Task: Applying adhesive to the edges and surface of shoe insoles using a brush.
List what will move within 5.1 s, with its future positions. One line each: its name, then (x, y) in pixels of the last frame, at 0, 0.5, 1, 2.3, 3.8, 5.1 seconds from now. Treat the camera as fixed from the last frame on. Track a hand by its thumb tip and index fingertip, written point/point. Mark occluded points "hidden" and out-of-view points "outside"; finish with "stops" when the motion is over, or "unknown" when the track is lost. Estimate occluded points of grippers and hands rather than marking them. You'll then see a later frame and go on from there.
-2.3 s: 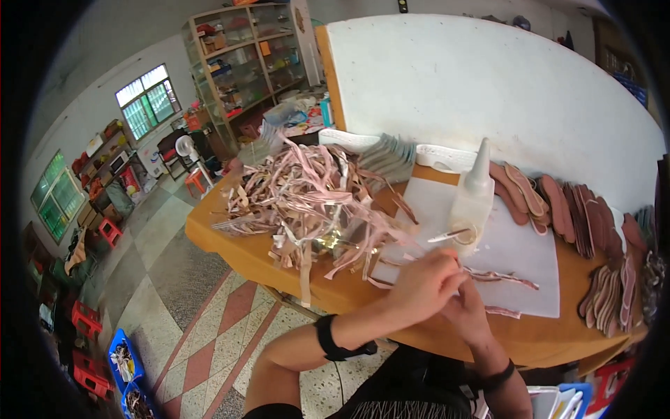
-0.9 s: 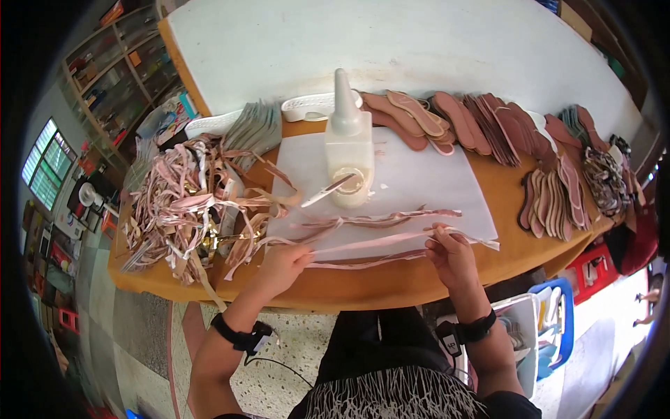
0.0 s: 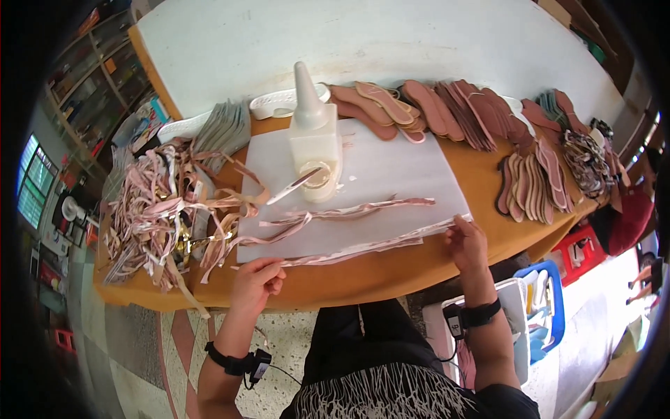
long pink edging strip: (361, 248) (356, 245) stops
pink pointed-toe insole: hidden hidden hidden hidden (486, 117) (437, 227)
left hand: (277, 265)/(280, 263) (285, 255)/(281, 256) (289, 236)/(286, 232) (205, 236)/(214, 244) (158, 284)/(186, 274) (289, 200)/(295, 184)
right hand: (459, 215)/(455, 218) (463, 214)/(463, 218) (460, 216)/(464, 217) (495, 202)/(492, 207) (475, 138)/(481, 135) (435, 242)/(431, 232)

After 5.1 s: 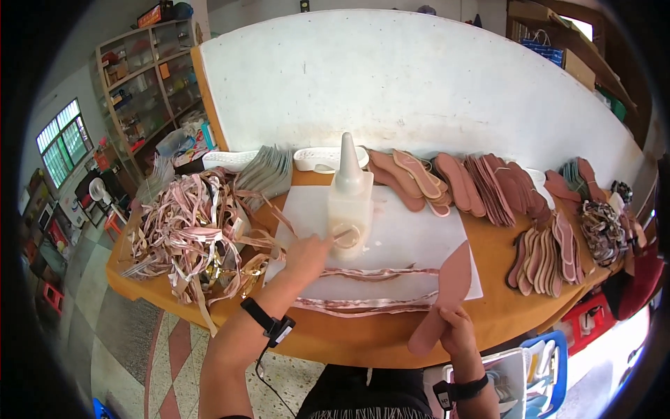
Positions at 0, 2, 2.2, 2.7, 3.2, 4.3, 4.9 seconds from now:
pink pointed-toe insole: (448, 295) (441, 300) (442, 300) (431, 296) (411, 283) (416, 280) (417, 283)
glue toothbrush: (335, 238) (324, 252) (322, 250) (323, 246) (385, 252) (387, 280) (393, 253)
left hand: (318, 253)/(327, 240) (307, 269)/(306, 264) (306, 268)/(304, 261) (309, 268)/(310, 256) (358, 281)/(361, 265) (364, 309)/(366, 294) (365, 282)/(370, 266)
right hand: (444, 309)/(441, 299) (439, 312)/(438, 303) (440, 311)/(438, 302) (431, 314)/(426, 305) (409, 307)/(405, 297) (415, 296)/(412, 287) (415, 307)/(410, 296)

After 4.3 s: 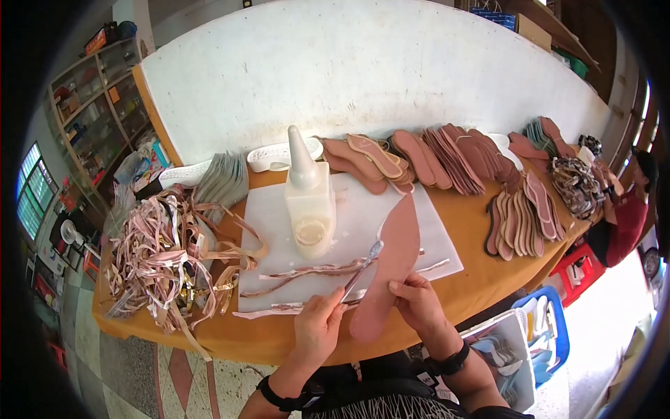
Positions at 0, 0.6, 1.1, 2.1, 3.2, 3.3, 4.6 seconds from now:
pink pointed-toe insole: (390, 266) (392, 269) (392, 268) (409, 253) (407, 252) (407, 251) (353, 268)
glue toothbrush: (359, 272) (359, 244) (355, 268) (359, 303) (342, 306) (341, 305) (266, 238)
left hand: (342, 306)/(341, 290) (337, 278)/(338, 261) (335, 300)/(336, 284) (336, 334)/(337, 317) (326, 339)/(323, 323) (326, 339)/(322, 324) (303, 271)/(283, 255)
right hand: (393, 283)/(387, 274) (395, 294)/(387, 284) (395, 290)/(388, 280) (411, 266)/(406, 259) (416, 252)/(414, 243) (415, 252)/(414, 244) (343, 293)/(335, 292)

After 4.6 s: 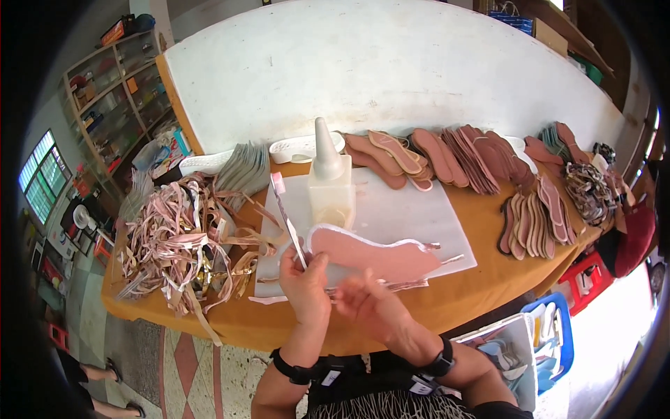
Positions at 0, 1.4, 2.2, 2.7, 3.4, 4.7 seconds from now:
pink pointed-toe insole: (373, 256) (405, 269) (409, 256) (403, 244) (422, 221) (404, 254)
glue toothbrush: (289, 223) (374, 235) (373, 271) (360, 274) (314, 278) (371, 227)
left hand: (324, 256)/(305, 241) (357, 271)/(359, 249) (355, 304)/(358, 284) (345, 310)/(345, 290) (314, 315)/(306, 294) (355, 265)/(352, 244)
right hand: (361, 279)/(354, 279) (404, 276)/(395, 266) (409, 250)/(402, 245) (406, 232)/(404, 229) (423, 217)/(423, 212) (402, 267)/(399, 257)

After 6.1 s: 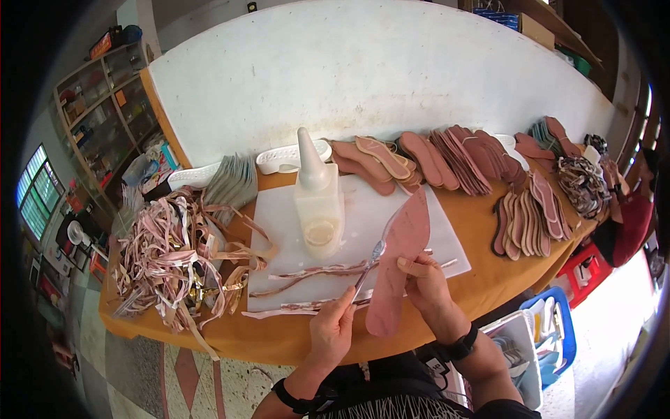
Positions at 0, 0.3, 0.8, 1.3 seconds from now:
pink pointed-toe insole: (399, 260) (402, 256) (410, 252) (414, 250)
glue toothbrush: (363, 275) (365, 281) (364, 295) (358, 302)
left hand: (352, 308)/(352, 289) (352, 314)/(352, 295) (349, 327)/(349, 308) (345, 331)/(345, 313)
right hand: (401, 259)/(397, 251) (404, 252)/(400, 245) (417, 240)/(412, 234) (423, 238)/(420, 234)

